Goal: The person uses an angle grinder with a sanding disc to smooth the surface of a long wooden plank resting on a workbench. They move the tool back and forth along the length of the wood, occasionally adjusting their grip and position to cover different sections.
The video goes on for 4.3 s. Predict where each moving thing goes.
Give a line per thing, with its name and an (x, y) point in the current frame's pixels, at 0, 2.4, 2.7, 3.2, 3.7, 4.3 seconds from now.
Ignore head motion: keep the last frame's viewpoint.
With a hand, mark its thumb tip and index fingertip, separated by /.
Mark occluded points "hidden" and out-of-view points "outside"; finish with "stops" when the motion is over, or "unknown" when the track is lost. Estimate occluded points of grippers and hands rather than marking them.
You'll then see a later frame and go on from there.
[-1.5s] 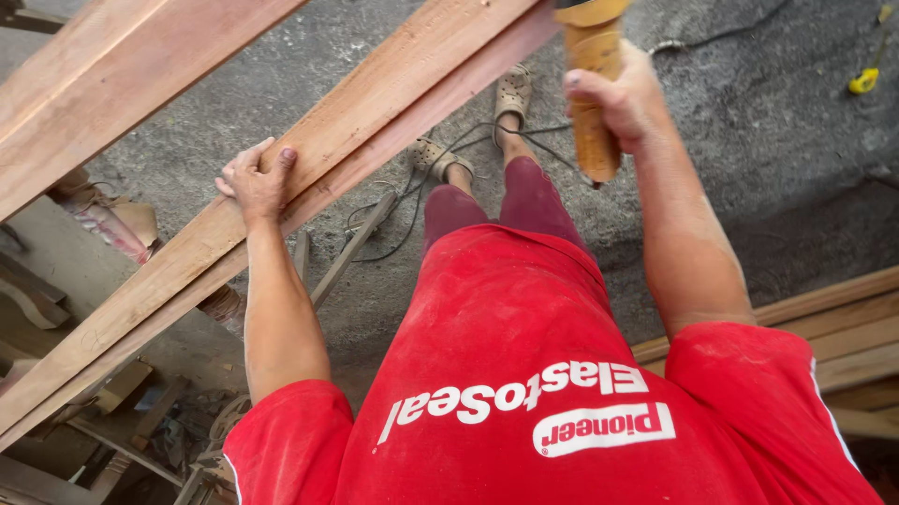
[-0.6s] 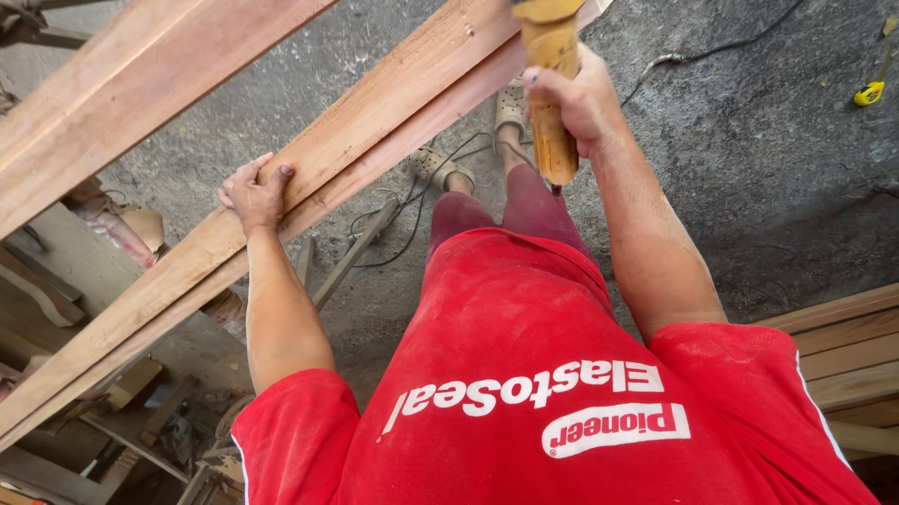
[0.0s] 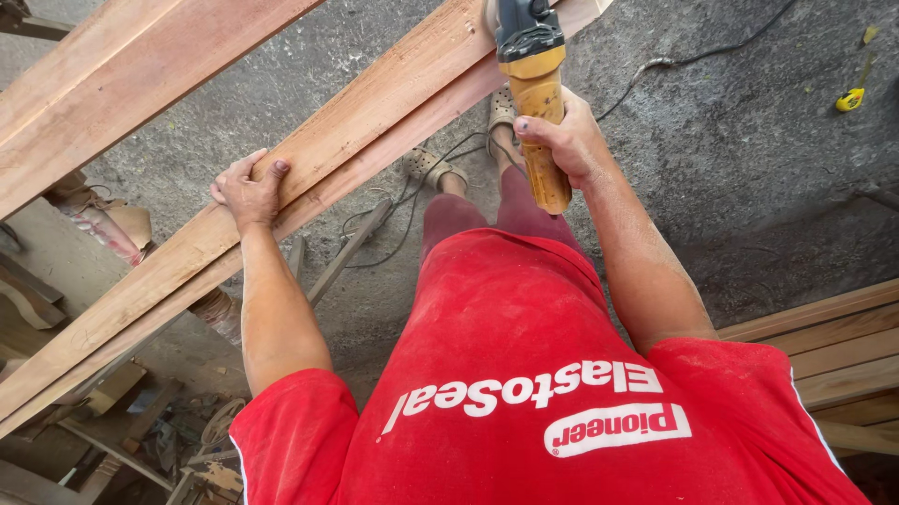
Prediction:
yellow and black angle grinder: (537, 91) (403, 180) (494, 119) (456, 133) (441, 114) (436, 127)
right hand: (521, 120)/(525, 97) (402, 209)/(409, 187) (479, 146)/(492, 127) (446, 163)/(455, 142) (421, 130)/(438, 113) (430, 151)/(440, 128)

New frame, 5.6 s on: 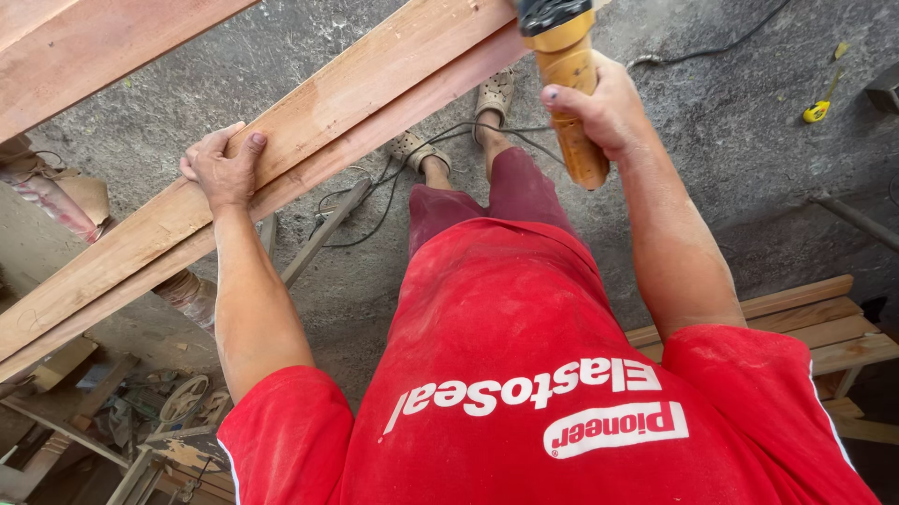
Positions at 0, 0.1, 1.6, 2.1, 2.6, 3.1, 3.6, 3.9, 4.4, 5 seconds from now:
yellow and black angle grinder: (567, 70) (584, 63) (459, 129) (293, 244) (322, 181) (278, 218) (377, 156) (309, 226) (372, 187) (282, 217)
left hand: (268, 140)/(243, 131) (269, 142)/(243, 132) (281, 175)/(228, 176) unknown
right hand: (545, 95)/(553, 72) (562, 84)/(567, 64) (451, 162)/(455, 142) (297, 269)/(304, 245) (319, 211)/(336, 193) (272, 241)/(286, 218) (358, 175)/(379, 156) (312, 256)/(323, 232) (366, 216)/(378, 193) (283, 242)/(292, 214)

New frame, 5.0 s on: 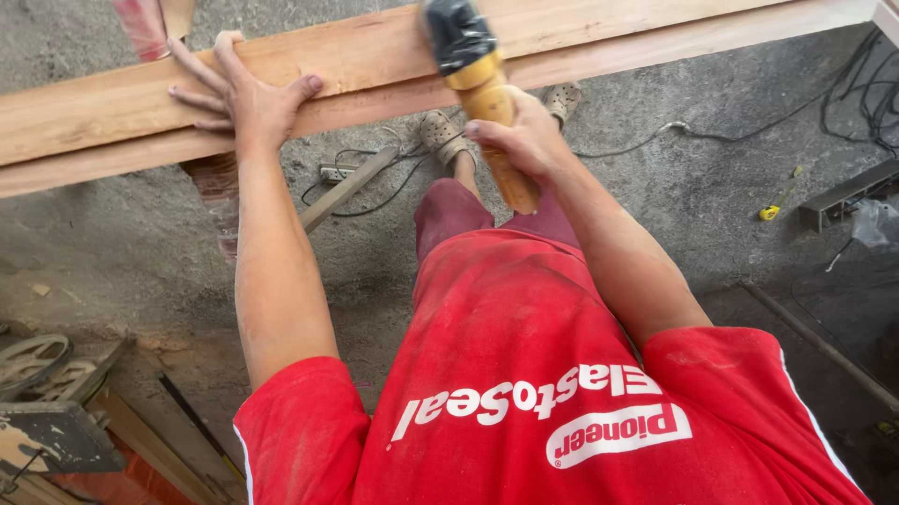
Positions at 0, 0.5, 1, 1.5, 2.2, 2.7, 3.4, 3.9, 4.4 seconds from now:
yellow and black angle grinder: (480, 95) (675, 70) (620, 91) (542, 106) (609, 90) (590, 102) (298, 153) (335, 149) (343, 151)
left hand: (324, 84)/(233, 30) (324, 83)/(235, 32) (324, 75)/(235, 21) (302, 79)/(216, 19) (375, 120)/(303, 82) (470, 149)/(459, 132) (294, 180)/(354, 149) (331, 179)/(389, 160) (342, 176)/(391, 159)
right hand: (475, 123)/(482, 99) (654, 81)/(648, 71) (595, 119)/(596, 101) (533, 144)/(537, 120) (605, 126)/(607, 93) (572, 144)/(572, 123) (322, 193)/(318, 164) (350, 196)/(346, 166) (360, 196)/(362, 166)

